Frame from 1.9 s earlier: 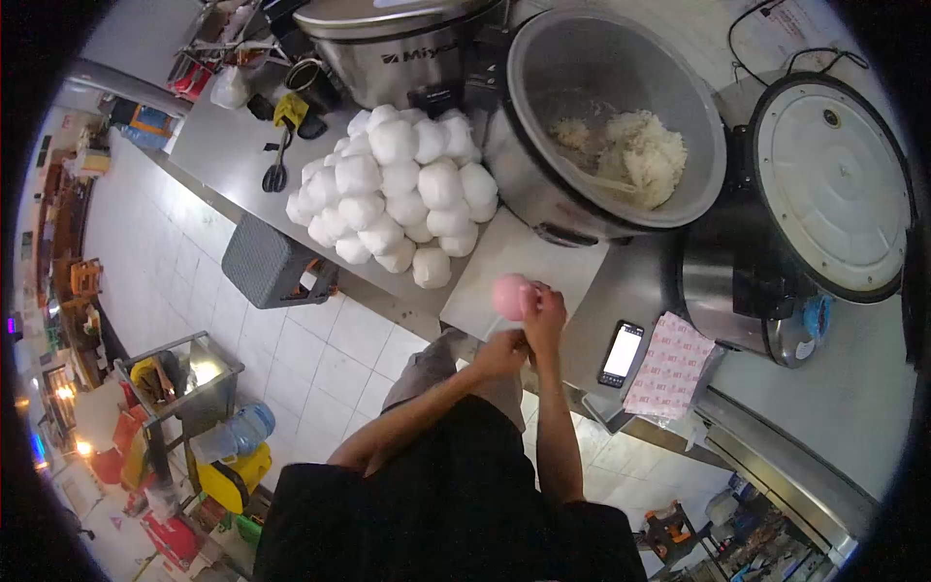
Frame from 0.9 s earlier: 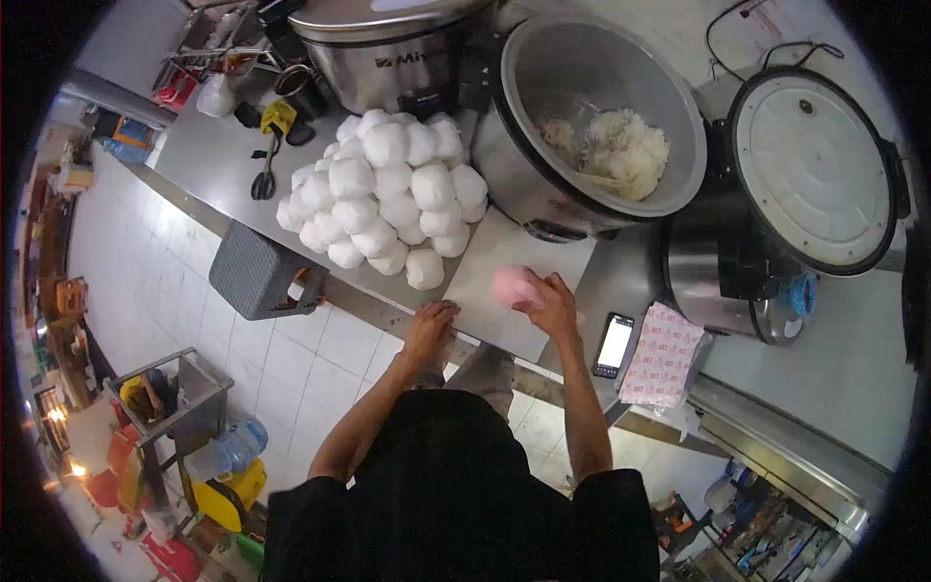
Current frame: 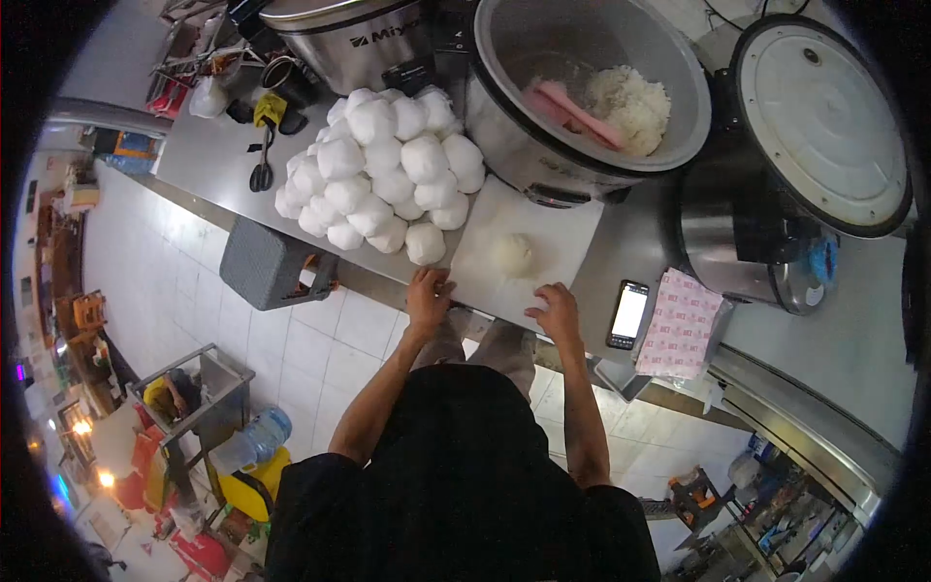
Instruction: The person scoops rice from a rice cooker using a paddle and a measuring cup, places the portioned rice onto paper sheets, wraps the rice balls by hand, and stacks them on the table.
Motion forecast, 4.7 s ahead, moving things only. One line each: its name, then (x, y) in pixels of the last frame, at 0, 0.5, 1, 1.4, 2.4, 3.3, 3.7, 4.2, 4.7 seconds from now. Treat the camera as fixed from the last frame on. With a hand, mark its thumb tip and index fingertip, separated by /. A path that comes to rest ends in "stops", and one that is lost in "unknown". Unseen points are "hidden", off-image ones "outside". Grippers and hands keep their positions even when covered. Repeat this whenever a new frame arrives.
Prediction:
rice ball with white paper wrapper: (511, 255) (511, 255) (511, 255) (514, 252) (508, 276) (498, 274) (504, 288) (519, 281) (512, 288)
left hand: (447, 282)/(443, 275) (451, 277)/(445, 274) (482, 309)/(481, 264) (471, 283)/(480, 272) (463, 267)/(458, 266) (507, 337)/(518, 296) (493, 347)/(503, 326) (488, 279)/(489, 250) (475, 298)/(488, 282)
right hand: (530, 305)/(540, 295) (537, 298)/(540, 296) (539, 291)/(543, 288) (534, 309)/(544, 284) (551, 292)/(553, 294) (528, 266)/(525, 260) (517, 318)/(511, 306) (551, 289)/(557, 278) (543, 311)/(536, 295)

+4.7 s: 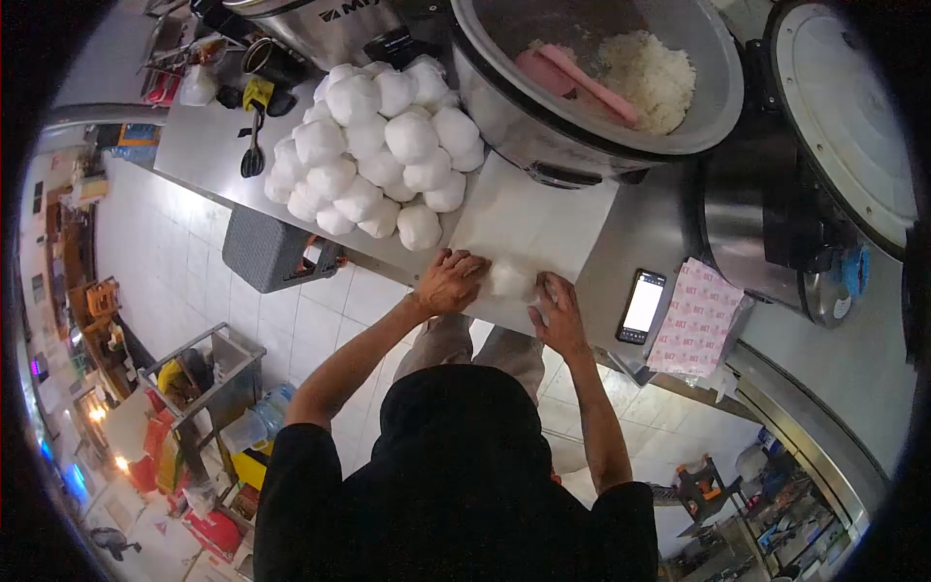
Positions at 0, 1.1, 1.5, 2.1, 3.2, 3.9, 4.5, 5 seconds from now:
pink measuring cup: (560, 74) (560, 74) (560, 74) (560, 74) (560, 74) (543, 72) (424, 150) (408, 98)
white rice paddle: hidden hidden hidden hidden hidden hidden (534, 97) (556, 25)
rice ball with white paper wrapper: (511, 278) (516, 270) (514, 267) (477, 305) (396, 212) stops
left hand: (472, 286)/(487, 269) (481, 271)/(488, 266) (493, 255)/(502, 245) (453, 314)/(455, 289) (410, 255)/(420, 250) (537, 252)/(535, 225) (515, 198)/(518, 168) (496, 118)/(475, 111)
right hand: (545, 303)/(538, 286) (551, 282)/(545, 274) (546, 262)/(544, 247) (499, 305)/(495, 286) (394, 215)/(409, 195) (567, 70)/(560, 41) (580, 107)/(566, 85) (602, 46)/(599, 38)

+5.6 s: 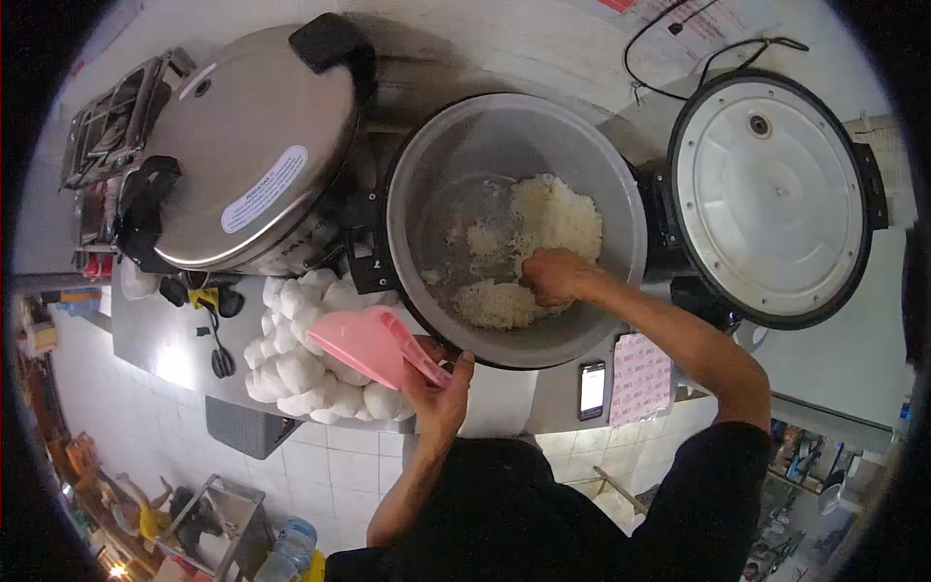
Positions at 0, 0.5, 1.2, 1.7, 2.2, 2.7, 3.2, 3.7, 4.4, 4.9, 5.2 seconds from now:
pink measuring cup: (370, 343) (363, 335) (537, 256) (560, 256) (553, 243) (533, 255) (543, 386) (486, 391) (502, 317) stops
white rice paddle: (473, 238) (474, 264) (624, 239) (628, 256) (640, 249) (597, 264) (531, 351) (531, 351) hidden hidden hidden
left hand: (464, 357)/(437, 350) (452, 366)/(433, 361) (553, 323)/(550, 327) (564, 335)/(558, 329) (566, 328)/(564, 327) (567, 343)/(572, 338) (563, 453)/(566, 436) (442, 440)/(426, 435) (431, 429)/(425, 429) (420, 412)/(425, 422) (448, 441)/(453, 425)
right hand: (545, 293)/(538, 284) (499, 264)/(483, 262) (642, 300)/(643, 267) (659, 318)/(656, 281) (663, 325)/(660, 291) (619, 311)/(615, 281) (591, 394)/(571, 373) (490, 410)/(503, 387) (557, 344)/(574, 321) (505, 434)/(503, 418) (519, 437)/(507, 422)

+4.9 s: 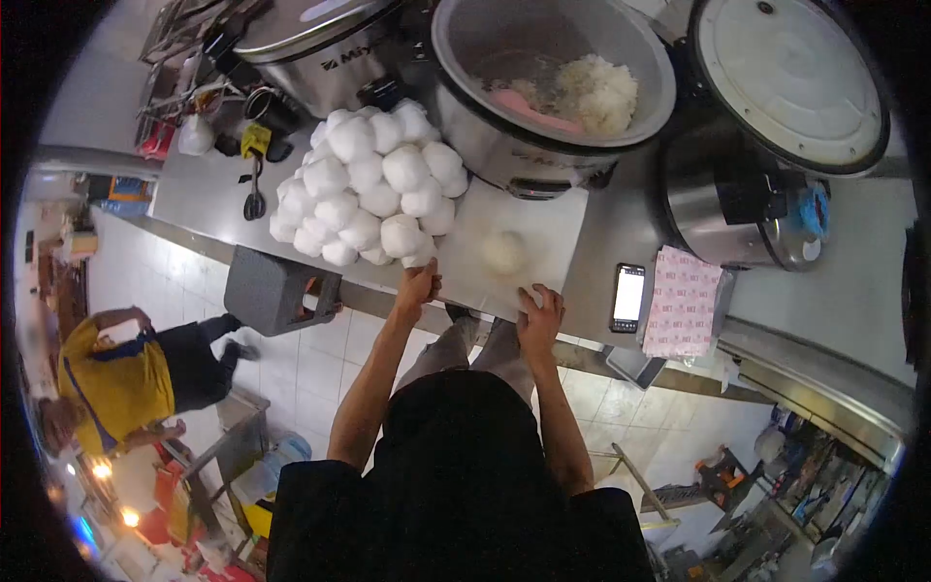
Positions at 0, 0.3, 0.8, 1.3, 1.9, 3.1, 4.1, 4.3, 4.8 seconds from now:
rice ball with white paper wrapper: (503, 252) (503, 252) (505, 281) (508, 271) (502, 270) (507, 299) (503, 282) stops
left hand: (434, 258)/(437, 274) (456, 298)/(465, 273) (457, 275)/(457, 275) (502, 330)/(511, 297) (502, 332)/(511, 294) (500, 291)/(501, 276) (470, 298)/(482, 276) (471, 286)/(482, 275) (491, 275)/(496, 259)
right hand: (524, 315)/(523, 291) (539, 322)/(527, 296) (550, 292)/(549, 290) (556, 265)/(558, 267) (510, 231)/(514, 216) (517, 302)/(514, 297) (538, 296)/(533, 284) (540, 282)/(535, 277) (523, 279)/(526, 263)

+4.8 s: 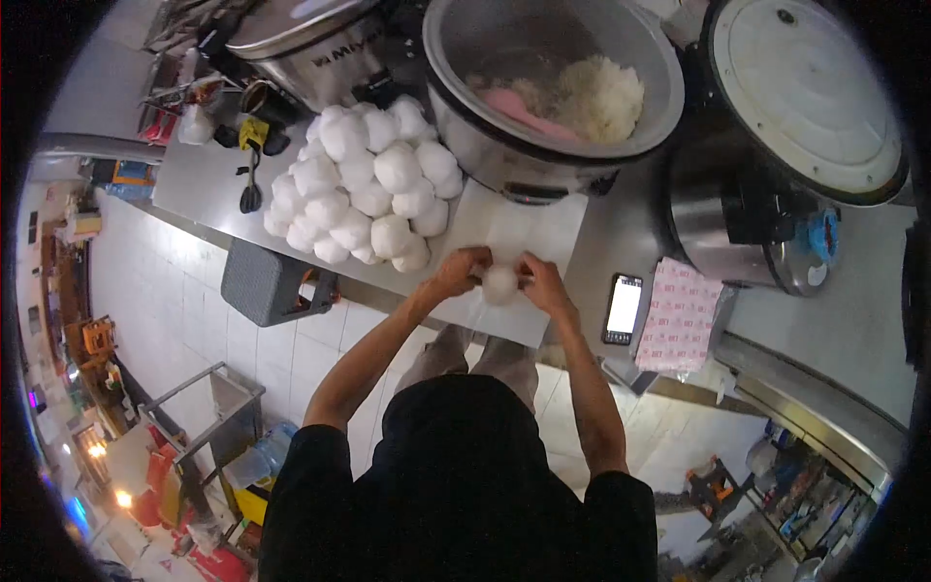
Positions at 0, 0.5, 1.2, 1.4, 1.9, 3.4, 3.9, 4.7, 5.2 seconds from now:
rice ball with white paper wrapper: (499, 284) (452, 329) (420, 309) (411, 281) (355, 225) hidden hidden hidden hidden
left hand: (482, 280)/(487, 265) (430, 336)/(427, 315) (412, 318)/(419, 285) (413, 292)/(439, 280) (359, 368)/(363, 363) (497, 423)/(491, 405) (469, 412)/(456, 397) (571, 437)/(577, 413) (588, 465)/(613, 430)
right hand: (515, 286)/(519, 270) (476, 319)/(472, 307) (416, 313)/(404, 289) (398, 283)/(389, 268) (354, 237)/(359, 199) (457, 467)/(455, 458) (429, 460)/(426, 446) (574, 457)/(565, 426) (606, 513)/(619, 468)

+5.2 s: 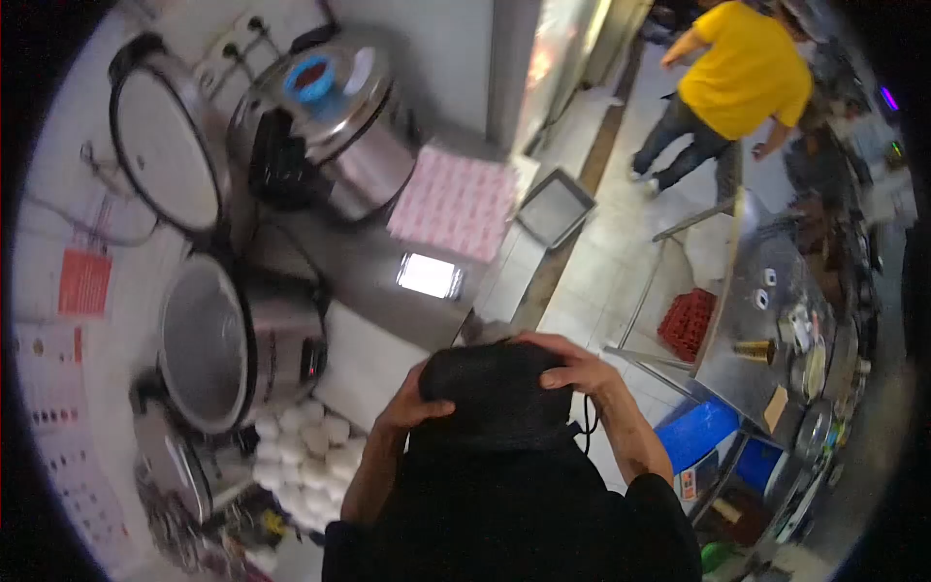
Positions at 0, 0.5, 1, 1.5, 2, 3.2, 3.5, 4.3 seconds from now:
left hand: (454, 404)/(457, 352) (418, 414)/(416, 357) (418, 407)/(411, 355) (555, 391)/(549, 365) (467, 370)/(467, 352) (388, 420)/(371, 407) (265, 374)/(251, 361) (220, 360)/(206, 347)
right hand: (537, 383)/(510, 344) (497, 397)/(479, 350) (497, 420)/(472, 362) (560, 428)/(549, 397) (563, 345)/(565, 344) (392, 378)/(380, 368) (378, 391)/(370, 375) (385, 396)/(382, 378)

